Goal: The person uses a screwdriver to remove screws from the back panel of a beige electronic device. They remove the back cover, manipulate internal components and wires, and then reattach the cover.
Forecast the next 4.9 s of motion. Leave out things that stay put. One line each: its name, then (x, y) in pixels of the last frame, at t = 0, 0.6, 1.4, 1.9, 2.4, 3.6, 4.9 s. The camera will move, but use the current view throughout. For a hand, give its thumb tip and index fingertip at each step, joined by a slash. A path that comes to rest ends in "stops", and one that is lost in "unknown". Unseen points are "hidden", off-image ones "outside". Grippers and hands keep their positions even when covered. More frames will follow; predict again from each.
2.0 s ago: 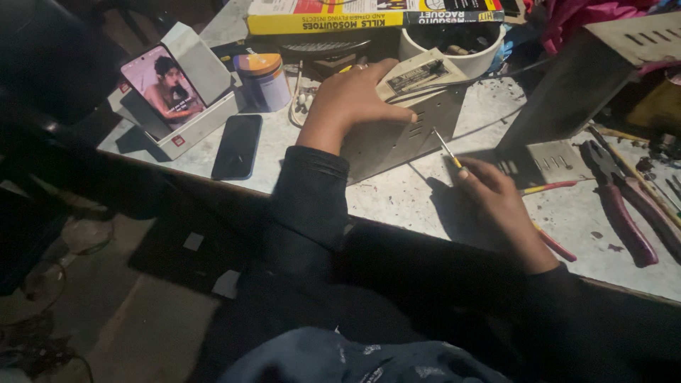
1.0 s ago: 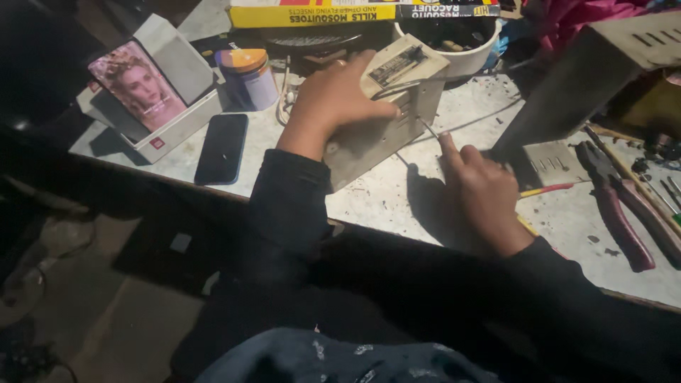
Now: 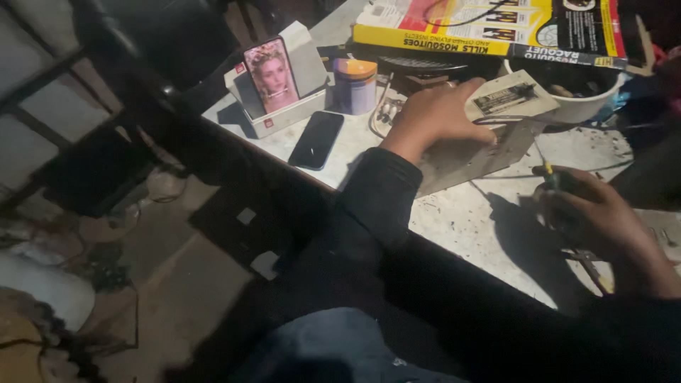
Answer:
green and yellow screwdriver: (549, 170) (546, 186) (536, 183) (536, 183) (536, 184) (530, 179) (532, 193)
right hand: (551, 196)/(549, 177) (562, 196)/(552, 200) (545, 195)/(541, 195) (543, 195)/(543, 187) (541, 194)/(547, 181) (535, 197)/(540, 182) (542, 205)/(552, 196)

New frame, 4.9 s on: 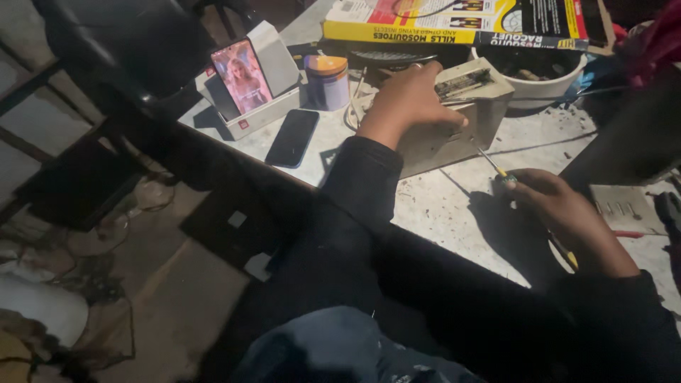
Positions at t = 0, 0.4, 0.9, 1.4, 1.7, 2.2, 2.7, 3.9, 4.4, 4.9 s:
green and yellow screwdriver: (502, 174) (501, 174) (502, 167) (501, 167) (493, 163) (496, 164) (488, 153) (493, 166) (495, 168) (498, 163)
right hand: (512, 186)/(523, 177) (517, 181)/(509, 180) (513, 177)/(509, 173) (507, 184)/(511, 172) (494, 187)/(499, 163) (496, 172)/(497, 160) (494, 181)/(496, 154) (498, 173)/(491, 168) (497, 176)/(492, 167) (499, 177)/(500, 154)

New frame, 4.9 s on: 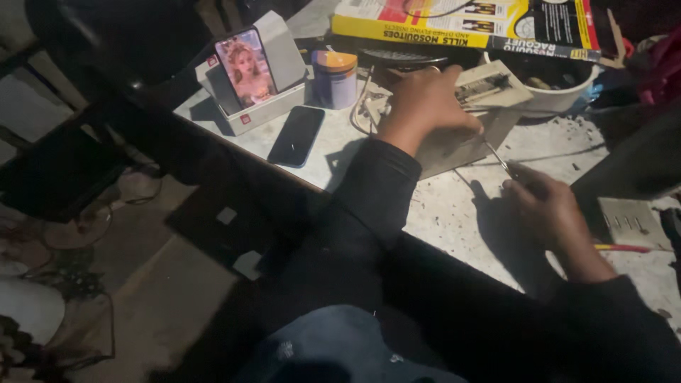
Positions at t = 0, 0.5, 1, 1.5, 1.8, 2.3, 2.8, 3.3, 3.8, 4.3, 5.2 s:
right hand: (511, 189)/(512, 165) (517, 182)/(511, 173) (513, 188)/(520, 166) (516, 182)/(517, 181) (524, 193)/(524, 168) (512, 186)/(517, 178) (518, 182)/(507, 183) (518, 181)/(509, 181) (517, 182)/(512, 182) (524, 177)/(518, 177) (517, 179)/(522, 169)

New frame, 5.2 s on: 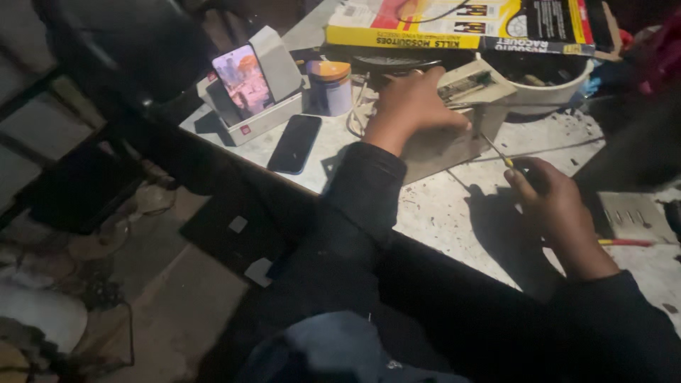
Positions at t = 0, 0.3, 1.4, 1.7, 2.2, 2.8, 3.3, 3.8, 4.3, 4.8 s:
green and yellow screwdriver: (509, 163) (505, 172) (505, 165) (503, 158) (511, 166) (504, 169) (508, 168) (506, 158) (505, 164) (540, 161)
right hand: (508, 177)/(514, 166) (507, 180)/(508, 174) (505, 177)/(509, 167) (521, 187)/(512, 157) (510, 179)/(519, 168) (504, 181)/(507, 172) (508, 179)/(510, 170) (517, 184)/(514, 159) (509, 180)/(510, 164) (535, 182)/(546, 169)

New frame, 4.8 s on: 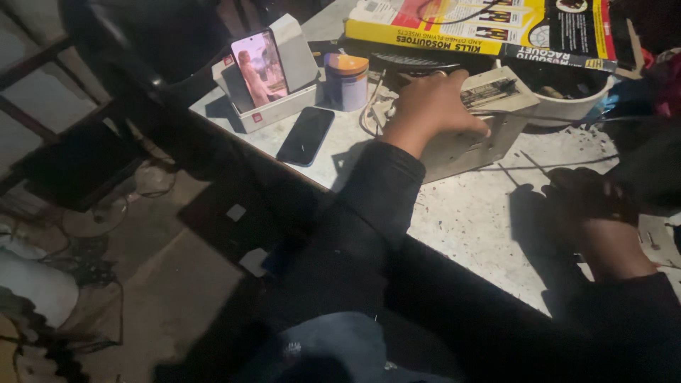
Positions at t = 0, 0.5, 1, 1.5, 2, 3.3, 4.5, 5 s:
beige metal electronic device: (472, 126) (483, 153) (486, 160) (484, 162) (488, 165) (479, 172) (458, 192) (456, 208)
left hand: (482, 134)/(463, 81) (492, 154)/(478, 102) (499, 169)/(481, 112) (501, 176)/(485, 114) (510, 182)/(488, 115) (452, 136)/(433, 99) (416, 225)/(421, 195) (443, 275)/(435, 231)
right hand: (541, 196)/(552, 185) (533, 192)/(538, 180) (508, 189)/(516, 181) (513, 190)/(519, 193) (522, 198)/(528, 189) (527, 190)/(576, 157) (526, 232)/(540, 224) (495, 261)/(495, 237)

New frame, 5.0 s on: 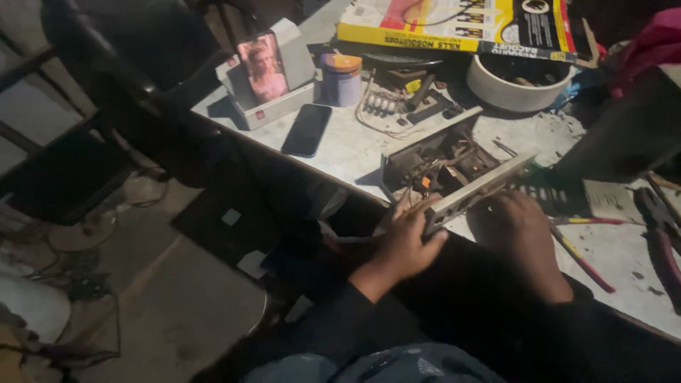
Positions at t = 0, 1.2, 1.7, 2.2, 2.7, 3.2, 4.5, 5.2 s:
beige metal electronic device: (452, 176) (462, 187) (453, 189) (453, 198) (457, 203) (457, 202) (464, 198) (461, 196)
left hand: (444, 234)/(435, 196) (421, 160)/(409, 128) (428, 196)/(391, 153) (431, 205)/(390, 159) (427, 141)/(421, 130) (413, 149)/(419, 136) (406, 158)/(421, 143) (409, 158)/(423, 142)
right hand: (488, 219)/(487, 198) (513, 215)/(510, 197) (503, 206)/(498, 182) (520, 193)/(502, 178) (510, 196)/(501, 185) (507, 195)/(505, 179) (485, 227)/(469, 191) (479, 188)/(486, 168)

